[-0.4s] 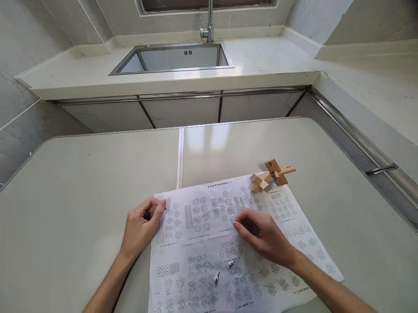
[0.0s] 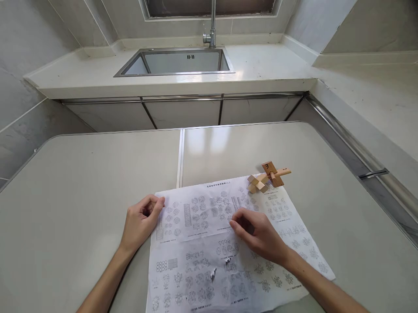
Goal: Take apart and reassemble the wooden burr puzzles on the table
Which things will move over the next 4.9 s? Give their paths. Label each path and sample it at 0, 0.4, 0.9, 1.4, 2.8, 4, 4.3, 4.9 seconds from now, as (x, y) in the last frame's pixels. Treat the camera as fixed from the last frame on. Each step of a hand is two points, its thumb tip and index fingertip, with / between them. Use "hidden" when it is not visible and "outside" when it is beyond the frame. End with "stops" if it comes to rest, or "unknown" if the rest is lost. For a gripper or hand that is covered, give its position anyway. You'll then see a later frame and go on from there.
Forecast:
flat wooden puzzle slat with side notch: (272, 174) (272, 174) (272, 174) (272, 174) (272, 174) (272, 174) (272, 176) (284, 189)
flat wooden puzzle slat with closed slot: (272, 177) (272, 177) (272, 177) (272, 177) (272, 177) (272, 177) (274, 179) (284, 187)
flat wooden puzzle slat with side notch: (282, 173) (282, 173) (282, 173) (282, 173) (282, 173) (282, 173) (281, 178) (292, 190)
left hand: (164, 200)/(159, 212) (164, 201)/(160, 214) (163, 200)/(159, 214) (164, 201)/(159, 215) (161, 207)/(139, 222) (157, 210)/(138, 222) (157, 211)/(138, 223) (158, 212)/(138, 228)
right hand: (231, 222)/(236, 231) (231, 223)/(236, 232) (231, 223)/(235, 232) (229, 223)/(234, 232) (230, 226)/(235, 233) (271, 189)/(287, 195) (270, 187)/(287, 195) (299, 207)/(310, 219)

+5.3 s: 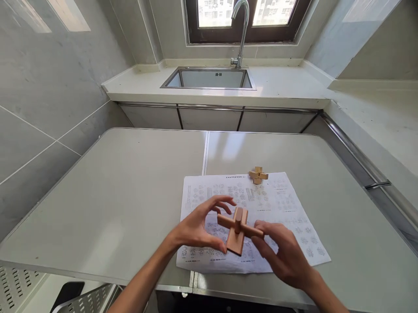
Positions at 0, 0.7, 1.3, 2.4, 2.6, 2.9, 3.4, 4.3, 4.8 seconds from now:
flat wooden puzzle slat with side notch: (237, 232) (226, 239) (227, 238) (223, 248) (224, 248) (216, 217) (191, 188) stops
flat wooden puzzle slat with closed slot: (238, 222) (219, 236) (222, 241) (226, 232) (226, 234) (226, 248) (235, 240) (230, 248) (203, 252)
flat wooden puzzle slat with side notch: (244, 228) (233, 238) (237, 244) (236, 245) (236, 247) (236, 254) (242, 244) (237, 247) (226, 252)
left hand: (233, 259)/(236, 203) (232, 266)/(231, 219) (228, 248)/(236, 223) (221, 287)/(231, 206) (223, 279)/(234, 210) (219, 242)/(223, 192) (198, 199)/(189, 177) (234, 277)/(242, 222) (201, 272)/(212, 225)
right hand: (254, 237)/(260, 251) (237, 237)/(230, 239) (241, 237)/(229, 231) (247, 250)/(250, 264) (247, 254)/(255, 269) (247, 258)/(251, 270) (256, 250)/(251, 256) (250, 246)/(259, 269) (244, 248)/(254, 274)

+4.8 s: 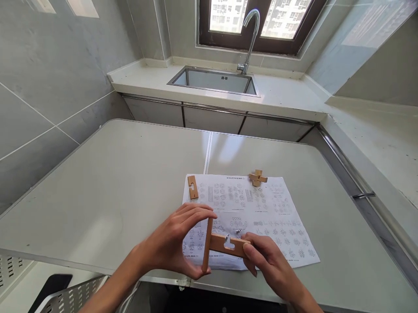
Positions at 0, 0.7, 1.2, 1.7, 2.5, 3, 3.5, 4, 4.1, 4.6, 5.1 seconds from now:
flat wooden puzzle slat with closed slot: (208, 243) (183, 191) (182, 190) stops
flat wooden puzzle slat with side notch: (229, 245) (209, 183) (200, 184) stops
small notched wooden puzzle block: (257, 178) (257, 178) (257, 178) (257, 178) (257, 178) (257, 178) (256, 176) (248, 198) (245, 204) (246, 218) (236, 231)
small notched wooden puzzle block: (257, 177) (257, 177) (257, 177) (257, 177) (257, 177) (257, 177) (255, 174) (249, 194) (246, 200) (248, 215) (236, 228)
small notched wooden puzzle block: (261, 179) (261, 179) (261, 179) (261, 179) (261, 179) (261, 179) (259, 177) (250, 198) (248, 204) (248, 216) (241, 231)
left hand: (203, 264)/(218, 219) (187, 202)/(183, 185) (189, 203)/(186, 185) (190, 203)/(186, 177) (174, 195)/(172, 191) (169, 198)/(151, 209) (170, 200)/(151, 211) (183, 212)/(162, 221) (195, 224)/(175, 229) (243, 244)/(244, 203) (236, 256)/(243, 221)
right hand: (246, 242)/(254, 268) (215, 183)/(216, 198) (204, 187)/(204, 202) (200, 190)/(205, 200) (255, 195)/(258, 209) (262, 180)/(267, 182) (262, 175)/(262, 180) (258, 198)/(254, 199) (256, 206)/(250, 206) (260, 220)/(253, 220) (246, 237)/(237, 232)

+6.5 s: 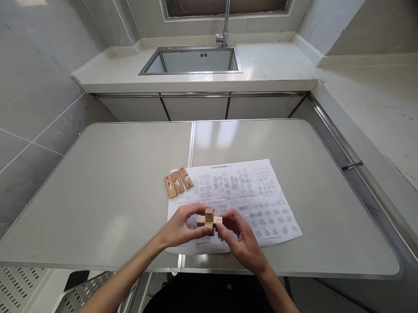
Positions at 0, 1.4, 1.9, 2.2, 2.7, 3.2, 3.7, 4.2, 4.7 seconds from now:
small notched wooden puzzle block: (209, 221) (217, 221) (212, 214) (209, 212) (214, 211) (215, 215) (213, 213) (173, 215) (172, 210)
small notched wooden puzzle block: (209, 216) (217, 217) (223, 213) (223, 213) (223, 213) (222, 214) (220, 213) (179, 213) (178, 207)
small notched wooden puzzle block: (213, 221) (220, 220) (225, 217) (227, 214) (238, 208) (229, 211) (225, 211) (185, 210) (184, 204)
left hand: (214, 229)/(215, 216) (221, 238)/(222, 206) (214, 230)/(214, 199) (212, 226)/(209, 197) (216, 224)/(217, 200) (226, 228)/(228, 201) (225, 222)/(224, 201) (187, 220)/(181, 201) (185, 214)/(181, 195)
right hand: (217, 222)/(220, 226) (226, 216)/(227, 231) (232, 212)/(232, 228) (237, 210)/(236, 226) (241, 216)/(241, 213) (230, 222)/(232, 221) (233, 222)/(232, 220) stops

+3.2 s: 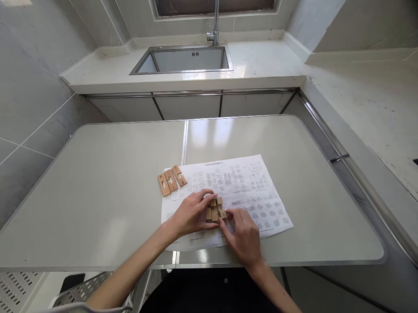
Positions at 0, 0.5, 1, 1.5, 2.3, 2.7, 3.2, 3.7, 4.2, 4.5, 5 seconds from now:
small notched wooden puzzle block: (208, 212) (206, 210) (166, 214) (165, 209) stops
small notched wooden puzzle block: (214, 210) (212, 209) (171, 211) (171, 206) stops
small notched wooden puzzle block: (221, 208) (218, 207) (177, 209) (177, 203) stops
left hand: (218, 224)/(220, 197) (218, 219)/(216, 198) (180, 218)/(174, 200) (178, 212)/(174, 194) (152, 191)/(142, 202) (149, 194)/(142, 204) stops

